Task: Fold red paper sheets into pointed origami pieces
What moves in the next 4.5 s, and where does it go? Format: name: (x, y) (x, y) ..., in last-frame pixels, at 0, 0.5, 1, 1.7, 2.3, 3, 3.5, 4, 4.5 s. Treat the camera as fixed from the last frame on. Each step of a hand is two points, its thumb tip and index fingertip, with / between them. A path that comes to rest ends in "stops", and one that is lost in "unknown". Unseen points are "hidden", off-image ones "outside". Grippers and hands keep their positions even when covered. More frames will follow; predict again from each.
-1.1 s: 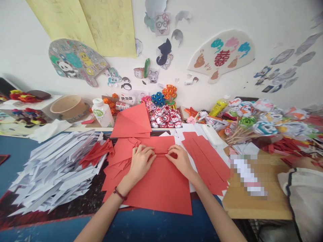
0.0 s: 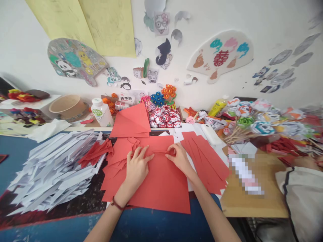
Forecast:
folded red paper strip: (160, 153) (161, 155) (161, 155) (164, 156) (162, 160) (154, 173) hidden hidden hidden
small red paper piece: hidden hidden hidden hidden hidden hidden hidden (132, 154) (154, 136)
left hand: (144, 162)/(154, 156) (156, 152)/(155, 151) (157, 155)/(157, 154) (160, 160)/(159, 162) (155, 163)/(154, 166) (142, 176)/(147, 178) (117, 157)/(119, 150) (139, 150)/(139, 150) (148, 143)/(152, 136)
right hand: (169, 154)/(169, 152) (165, 153)/(166, 152) (165, 157)/(165, 156) (169, 157)/(168, 163) (169, 161)/(166, 160) (164, 169)/(159, 172) (165, 161)/(159, 161) (157, 155)/(155, 152) (156, 137)/(155, 139)

